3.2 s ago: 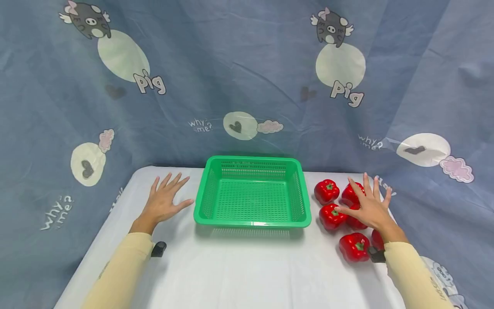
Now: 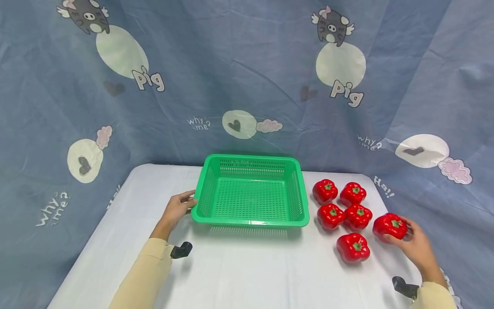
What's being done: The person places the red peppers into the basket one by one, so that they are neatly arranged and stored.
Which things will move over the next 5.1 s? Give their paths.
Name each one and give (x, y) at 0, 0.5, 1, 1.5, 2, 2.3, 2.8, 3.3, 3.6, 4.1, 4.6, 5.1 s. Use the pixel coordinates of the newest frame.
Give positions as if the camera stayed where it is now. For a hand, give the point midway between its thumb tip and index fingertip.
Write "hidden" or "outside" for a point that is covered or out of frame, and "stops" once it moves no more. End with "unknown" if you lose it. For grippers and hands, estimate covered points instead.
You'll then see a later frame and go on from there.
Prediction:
red bell pepper: (390, 227) (391, 213) (384, 197) (360, 185) (342, 179) (333, 175) (314, 169) (293, 168) (284, 170) (271, 170) (259, 171) (247, 171)
right hand: (384, 224) (385, 211) (379, 195) (355, 183) (337, 176) (327, 172) (308, 166) (287, 165) (279, 167) (266, 168) (253, 170) (242, 169)

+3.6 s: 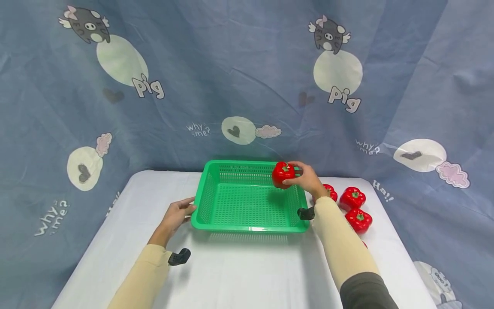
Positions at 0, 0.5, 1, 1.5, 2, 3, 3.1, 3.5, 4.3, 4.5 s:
red bell pepper: (283, 175) (270, 175) (258, 177) (247, 176) (238, 180) (223, 181) stops
right hand: (278, 172) (265, 173) (252, 175) (242, 174) (232, 179) (217, 179) (217, 179) (220, 179) (238, 173) (246, 172)

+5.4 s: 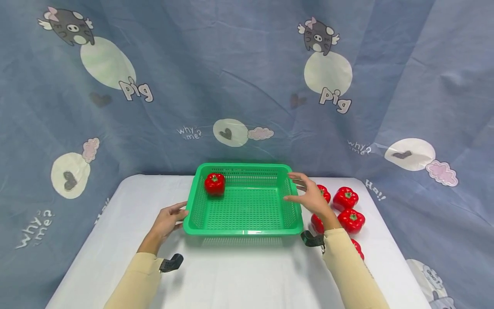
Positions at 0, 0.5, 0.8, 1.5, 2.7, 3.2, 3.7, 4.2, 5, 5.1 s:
red bell pepper: (356, 251) (356, 251) (356, 251) (356, 251) (347, 255) (345, 255) (339, 245) (332, 228) (317, 204) (313, 202)
right hand: (279, 185) (303, 195) (318, 205) (334, 230) (332, 248) (331, 251) (328, 241) (322, 225) (308, 202) (306, 199)

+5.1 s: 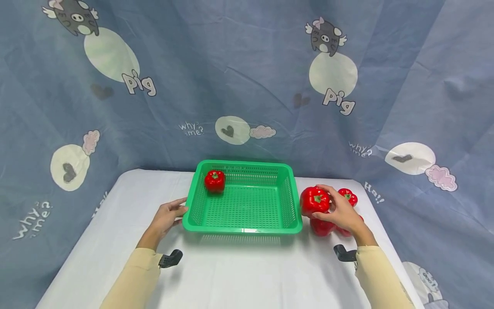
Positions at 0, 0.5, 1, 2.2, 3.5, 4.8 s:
red bell pepper: (315, 202) (303, 190) (292, 184) (268, 180) (247, 184) (235, 182)
right hand: (306, 199) (294, 188) (284, 182) (262, 178) (240, 181) (230, 179)

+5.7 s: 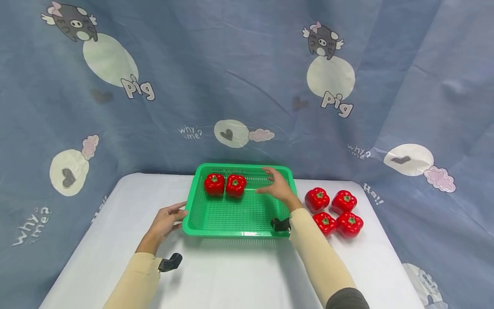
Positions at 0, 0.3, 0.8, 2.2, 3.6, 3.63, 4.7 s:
red bell pepper: (323, 224) (323, 224) (323, 224) (320, 224) (315, 218) (315, 218) (312, 195)
right hand: (251, 179) (265, 181) (289, 188) (309, 217) (308, 215) (308, 214) (306, 191)

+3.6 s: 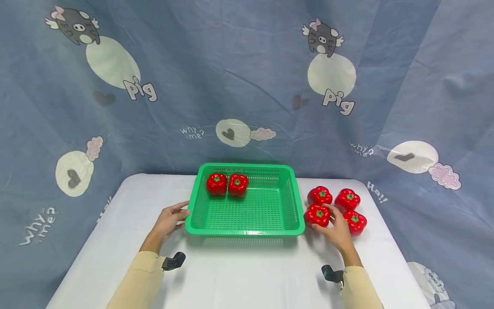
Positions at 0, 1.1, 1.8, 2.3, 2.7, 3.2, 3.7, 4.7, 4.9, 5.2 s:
red bell pepper: (317, 216) (314, 194) (295, 183) (280, 183) (273, 182) (265, 184) (262, 186) stops
right hand: (310, 213) (308, 190) (289, 180) (274, 179) (267, 178) (259, 180) (256, 183) (258, 180) (263, 179) (278, 178)

